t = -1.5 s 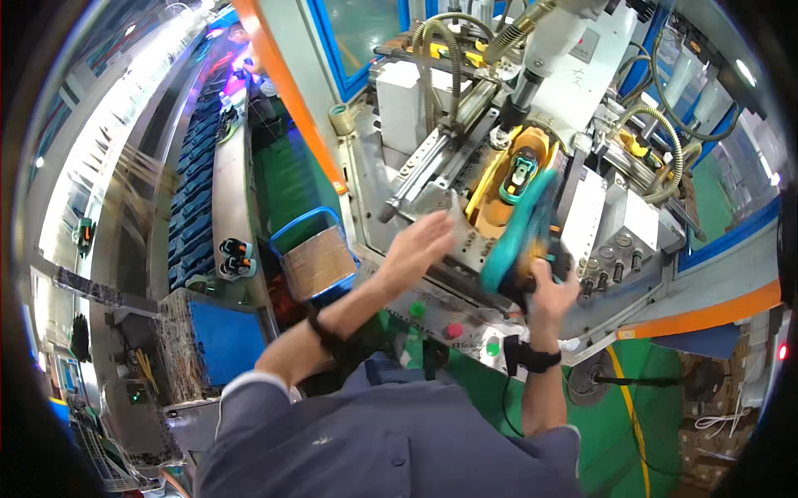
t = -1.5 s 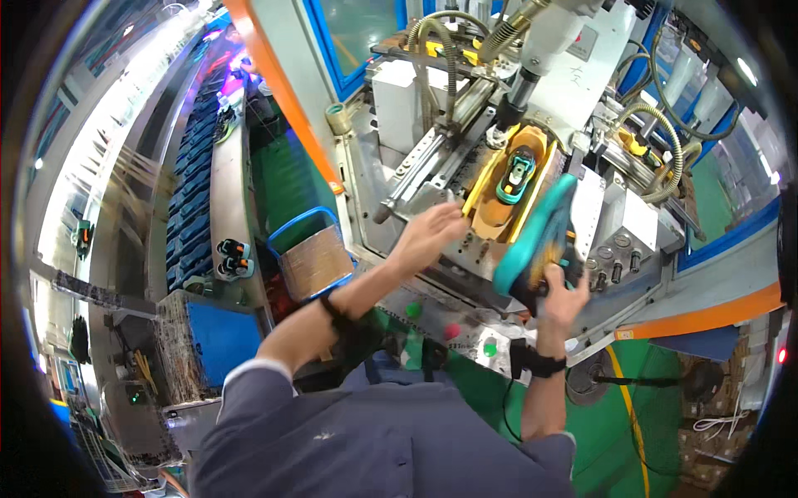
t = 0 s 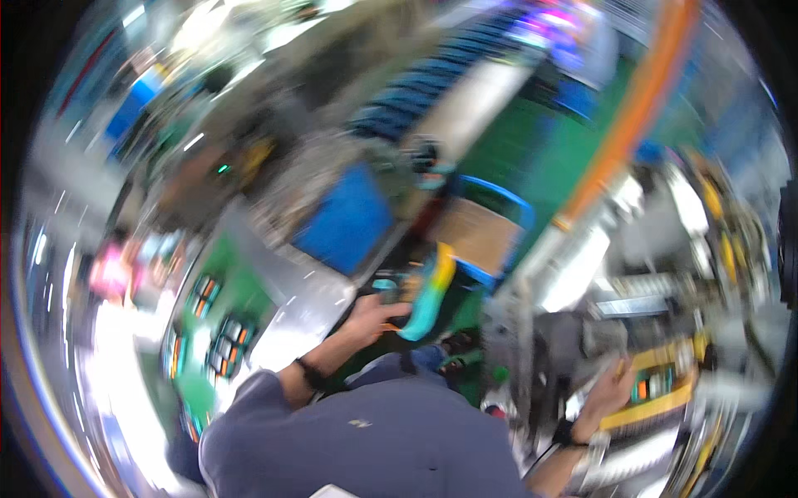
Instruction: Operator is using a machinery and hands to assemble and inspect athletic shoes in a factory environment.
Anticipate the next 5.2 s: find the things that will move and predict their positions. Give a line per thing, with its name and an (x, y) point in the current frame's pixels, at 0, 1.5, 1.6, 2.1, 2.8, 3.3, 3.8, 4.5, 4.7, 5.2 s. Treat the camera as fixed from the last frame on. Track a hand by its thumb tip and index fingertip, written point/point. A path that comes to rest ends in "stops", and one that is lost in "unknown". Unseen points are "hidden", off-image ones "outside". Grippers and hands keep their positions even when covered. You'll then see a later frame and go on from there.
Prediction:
black and teal athletic shoe: (418, 296) (220, 266) stops
black and teal athletic shoe: (652, 385) (652, 385) (652, 385) (652, 385) (652, 385) (652, 385) (652, 385) (641, 435) (605, 411) (438, 324)
black and teal athletic shoe: hidden (191, 99) (191, 99) (186, 98) (207, 60) (437, 303) outside (637, 494) (651, 421) (651, 407)
left hand: (404, 308)/(404, 298) (228, 268)/(227, 274) (228, 271)/(223, 273) (292, 284)/(294, 281) (243, 243)/(269, 217) (374, 328)/(425, 301) (610, 467)/(620, 439) (628, 427)/(627, 422) (569, 405)/(574, 389) (417, 339)/(424, 323)
right hand: (612, 363)/(618, 361) (174, 92)/(160, 103) (166, 104)/(152, 121) (189, 92)/(172, 99) (177, 121)/(175, 71) (375, 380)/(468, 333) outside outside (666, 425)/(666, 434) (621, 394)/(634, 390)

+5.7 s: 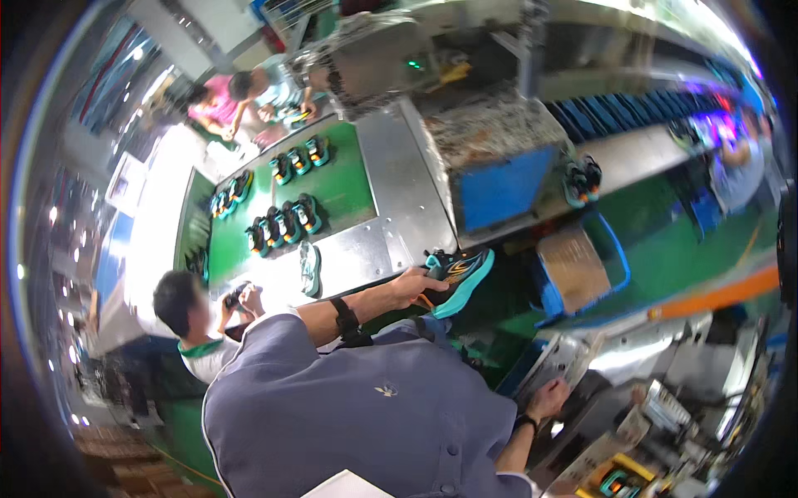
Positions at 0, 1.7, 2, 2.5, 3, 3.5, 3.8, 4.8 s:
black and teal athletic shoe: (454, 279) (335, 200) stops
black and teal athletic shoe: (620, 483) (620, 483) (620, 483) (620, 483) (620, 483) outside outside (494, 326)
black and teal athletic shoe: hidden outside (472, 32) (581, 376) outside outside outside outside
left hand: (446, 287)/(446, 284) (343, 208)/(325, 198) (391, 157)/(435, 166) (566, 344)/(583, 353) outside outside/(595, 493) outside/(573, 497) (471, 324)/(473, 318)
right hand: (554, 382)/(557, 381) outside outside (576, 445)/(611, 404) outside outside outside (530, 389)/(535, 387)

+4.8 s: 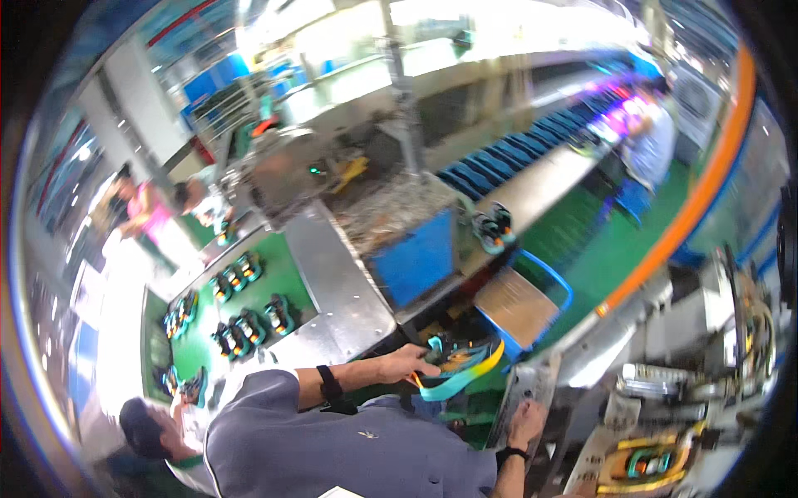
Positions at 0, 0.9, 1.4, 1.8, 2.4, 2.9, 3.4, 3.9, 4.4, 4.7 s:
black and teal athletic shoe: (458, 365) (295, 289) (259, 259) stops
black and teal athletic shoe: (648, 464) (648, 464) (648, 464) (648, 464) (648, 464) (648, 464) (648, 464) (642, 488) (581, 435) (516, 364)
black and teal athletic shoe: (283, 88) (283, 88) (268, 117) (284, 94) (319, 117) (502, 341) outside outside (630, 492) (634, 484)
left hand: (436, 370)/(437, 368) (300, 297)/(303, 299) (268, 264)/(261, 268) (328, 298)/(336, 293) (325, 147)/(356, 136) (498, 335)/(515, 327) outside (623, 493)/(633, 478) (542, 430)/(556, 417) (479, 373)/(492, 360)
right hand: (525, 406)/(528, 402) (390, 110)/(373, 92) (297, 105)/(271, 101) (297, 81)/(302, 73) (346, 126)/(363, 105) (469, 382)/(556, 370) outside unknown

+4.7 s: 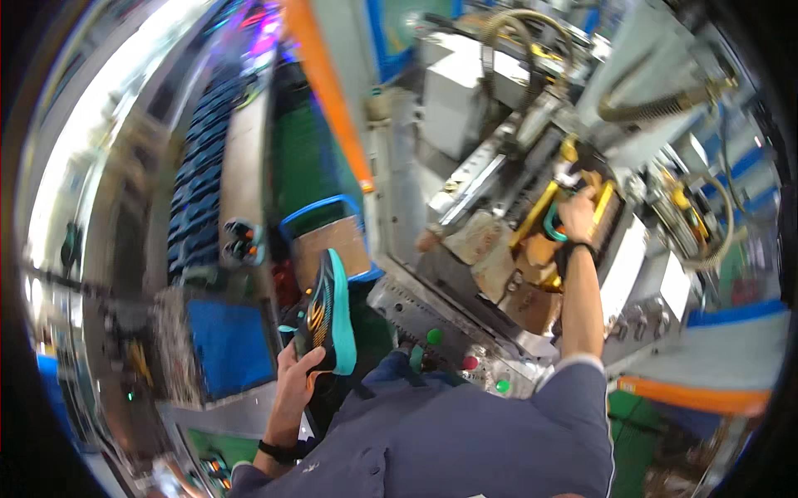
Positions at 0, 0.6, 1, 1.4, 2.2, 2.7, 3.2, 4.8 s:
black and teal athletic shoe: (324, 317) (297, 415) (267, 450) (262, 460) (252, 461) (258, 457) (257, 465) (257, 465)
black and teal athletic shoe: hidden (76, 264) (76, 264) (76, 264) (73, 253) (78, 272) (97, 278) (634, 373)
left hand: (323, 352)/(322, 330) (310, 414)/(313, 410) (274, 444)/(278, 444) (275, 449)/(277, 460) (266, 451)/(267, 463) (268, 447)/(271, 461) (186, 415)/(192, 393) (568, 226)/(556, 208)
right hand: (563, 198)/(580, 194) (429, 304)/(430, 299) (323, 254)/(321, 246) (77, 302)/(70, 307) (72, 258)/(63, 251) (71, 269)/(61, 268) (48, 269)/(49, 262) (636, 390)/(655, 382)

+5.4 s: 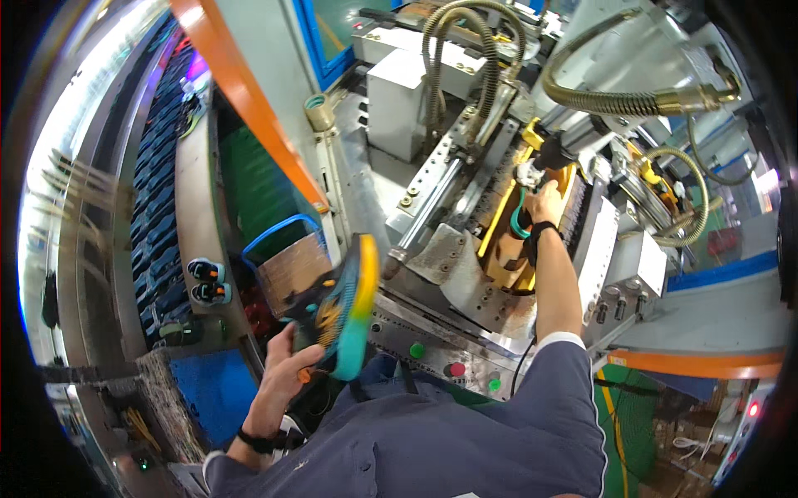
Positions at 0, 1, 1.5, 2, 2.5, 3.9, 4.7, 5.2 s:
black and teal athletic shoe: (334, 311) (305, 453) (260, 488) outside stops
black and teal athletic shoe: (529, 209) hidden hidden hidden hidden (596, 294) (536, 205) (457, 307)
black and teal athletic shoe: hidden hidden hidden hidden hidden (530, 371) (605, 382) (553, 226)
left hand: (319, 350)/(317, 321) (309, 457)/(312, 453) (261, 487)/(264, 485) (230, 491)/(232, 497) (264, 464)/(271, 459) (519, 402)/(510, 351) (531, 223)/(517, 200) (425, 326)/(427, 303)
right hand: (528, 188)/(542, 186) (402, 315)/(402, 312) (118, 355)/(111, 352) unknown

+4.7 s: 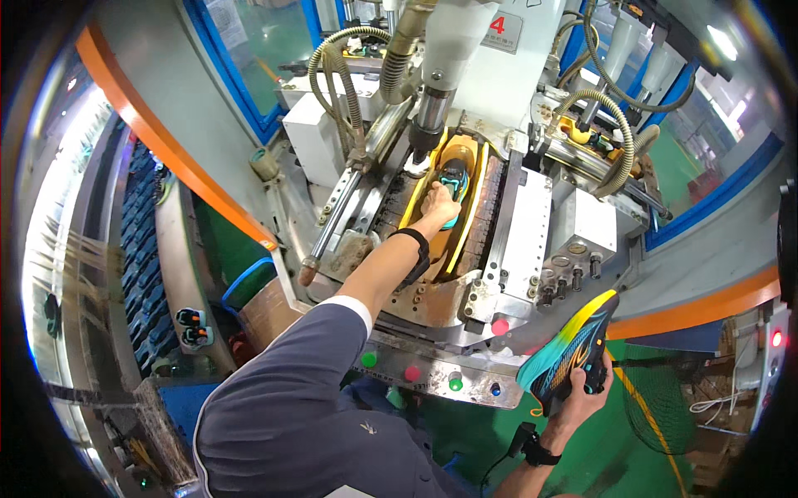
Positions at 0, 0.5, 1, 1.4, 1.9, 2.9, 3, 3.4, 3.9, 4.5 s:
black and teal athletic shoe: (451, 187) (335, 286) (229, 375) (261, 421) (278, 476) outside stops
black and teal athletic shoe: (571, 351) (475, 203) (444, 201) (451, 193) (451, 193) hidden hidden hidden hidden hidden
left hand: (458, 207)/(439, 189) (326, 313)/(336, 296) (245, 395)/(244, 382) (270, 435)/(273, 426) (282, 479)/(287, 474) outside outside unknown
right hand: (581, 368)/(605, 350) (476, 184)/(495, 176) (455, 189)/(462, 172) (352, 336)/(350, 331) (357, 325)/(355, 320) (147, 330)/(146, 317) (146, 328)/(146, 315) (143, 348)/(148, 337) (145, 363)/(149, 354) (146, 378)/(147, 368)

